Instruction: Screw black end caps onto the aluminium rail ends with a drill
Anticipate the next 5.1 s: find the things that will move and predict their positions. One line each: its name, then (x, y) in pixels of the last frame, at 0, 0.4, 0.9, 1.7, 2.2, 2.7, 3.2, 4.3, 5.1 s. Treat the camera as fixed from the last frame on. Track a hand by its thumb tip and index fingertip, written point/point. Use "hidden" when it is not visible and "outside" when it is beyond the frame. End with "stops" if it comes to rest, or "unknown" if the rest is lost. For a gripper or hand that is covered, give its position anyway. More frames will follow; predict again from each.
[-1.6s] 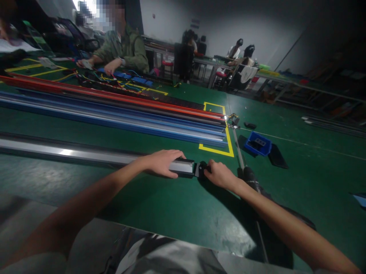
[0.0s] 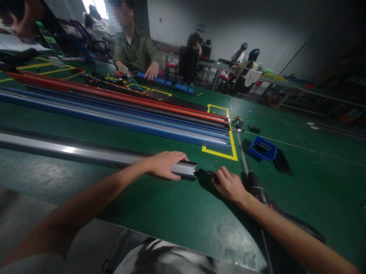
long aluminium rail with black edges: (97, 154) (104, 146) stops
black end cap: (213, 177) (210, 177) (213, 175) (218, 169) stops
left hand: (180, 179)/(188, 163) (180, 179)/(188, 163) (180, 179)/(188, 163) (180, 179)/(188, 163) (180, 179)/(187, 163) (180, 179)/(188, 163) (180, 178)/(188, 162) (183, 182)/(181, 162) (183, 179)/(181, 159)
right hand: (215, 177)/(215, 177) (216, 179)/(214, 179) (217, 176)/(215, 175) (226, 162)/(228, 160) (260, 147)/(263, 150) unknown

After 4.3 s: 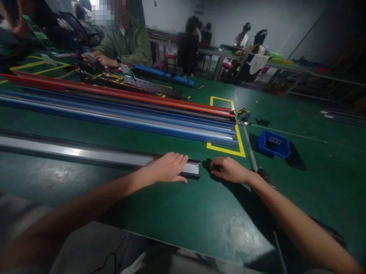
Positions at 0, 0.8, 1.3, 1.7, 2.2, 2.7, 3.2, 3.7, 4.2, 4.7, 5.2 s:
long aluminium rail with black edges: (100, 155) (100, 155) (100, 155) (100, 155) (100, 155) (100, 155) (94, 134) (97, 135) (101, 138) (106, 140) (103, 140)
black end cap: (224, 166) (224, 166) (224, 166) (224, 166) (224, 166) (204, 164) (191, 160) (188, 159) (188, 158) (189, 156) (191, 157)
left hand: (188, 183)/(185, 160) (188, 179)/(185, 157) (190, 168)/(186, 149) (183, 164)/(180, 146) (181, 164)/(178, 146) (181, 164)/(178, 147) (181, 164)/(178, 147) (182, 164)/(177, 147) (181, 163)/(178, 147) (182, 162)/(179, 145) (185, 164)/(181, 146)
right hand: (213, 172)/(211, 172) (215, 164)/(210, 163) (218, 156)/(214, 155) (220, 151)/(218, 152) (231, 165)/(232, 160) (214, 164)/(211, 157) (200, 162)/(196, 158) (195, 164)/(193, 161) (192, 163)/(191, 159) (192, 161)/(192, 156) (195, 161)/(193, 157)

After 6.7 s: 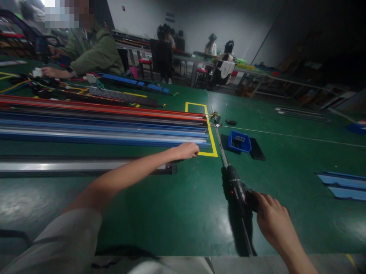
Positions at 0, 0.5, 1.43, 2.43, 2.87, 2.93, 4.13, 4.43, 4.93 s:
black cordless drill: (243, 196) (244, 197) hidden (211, 179) stops
small black screw: (196, 155) (194, 154) hidden (165, 148) (165, 155) stops
left hand: (194, 156)/(194, 158) (191, 153)/(193, 155) (173, 155)/(176, 154) (164, 149)/(163, 149) (163, 150)/(162, 149) (163, 150)/(162, 150) stops
right hand: (262, 204)/(252, 193) (255, 205)/(246, 186) unknown

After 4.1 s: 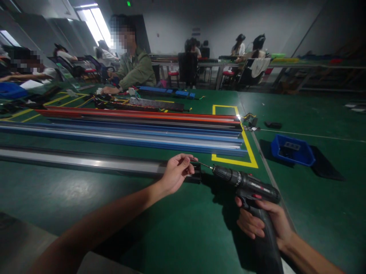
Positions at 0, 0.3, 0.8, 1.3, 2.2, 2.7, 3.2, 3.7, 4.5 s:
long aluminium rail with black edges: (102, 164) (102, 164) (102, 164) (102, 164) (102, 164) (123, 166) (115, 166) (112, 166) (108, 165)
black end cap: (196, 173) (196, 173) (196, 173) (196, 173) (196, 173) (203, 177) (191, 175) (189, 175) (188, 173)
black cordless drill: (252, 201) (252, 201) (253, 202) (253, 202) (271, 199) (276, 196) (271, 197) (268, 195) (260, 196)
small black screw: (193, 161) (194, 160) (195, 161) (195, 161) (201, 156) (209, 156) (204, 160) (200, 167) (194, 178)
left hand: (192, 158)/(192, 159) (192, 158)/(192, 159) (192, 158)/(193, 158) (192, 158)/(192, 159) (201, 168)/(201, 147) (205, 189)/(207, 178) (190, 186)/(190, 179) (189, 185)/(193, 175) (189, 183)/(196, 166)
right hand: (254, 201)/(241, 204) (254, 201)/(241, 205) (255, 201)/(241, 206) (255, 200)/(242, 206) (275, 199)/(260, 206) (278, 195)/(262, 203) (274, 197)/(257, 204) (270, 199)/(258, 206) (264, 208)/(248, 206)

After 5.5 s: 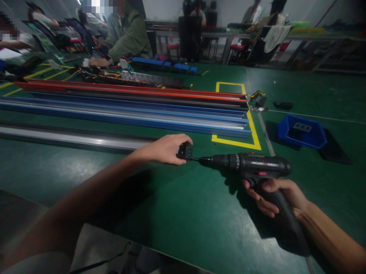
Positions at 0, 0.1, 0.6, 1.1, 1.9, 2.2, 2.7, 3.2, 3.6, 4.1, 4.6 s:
long aluminium rail with black edges: (95, 140) (96, 141) (96, 142) (96, 143) (102, 143) stops
right hand: (264, 188)/(249, 185) (263, 188)/(249, 186) (263, 188)/(247, 186) (263, 189)/(247, 186) (262, 190)/(243, 186) (262, 189)/(241, 184) (258, 186)/(245, 188) (255, 187)/(247, 191) stops

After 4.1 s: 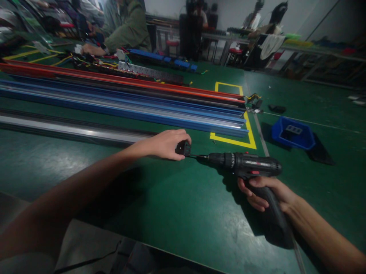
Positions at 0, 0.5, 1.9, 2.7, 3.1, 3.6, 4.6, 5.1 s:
long aluminium rail with black edges: (94, 132) (95, 133) (95, 134) (92, 133) (85, 132) (96, 133) stops

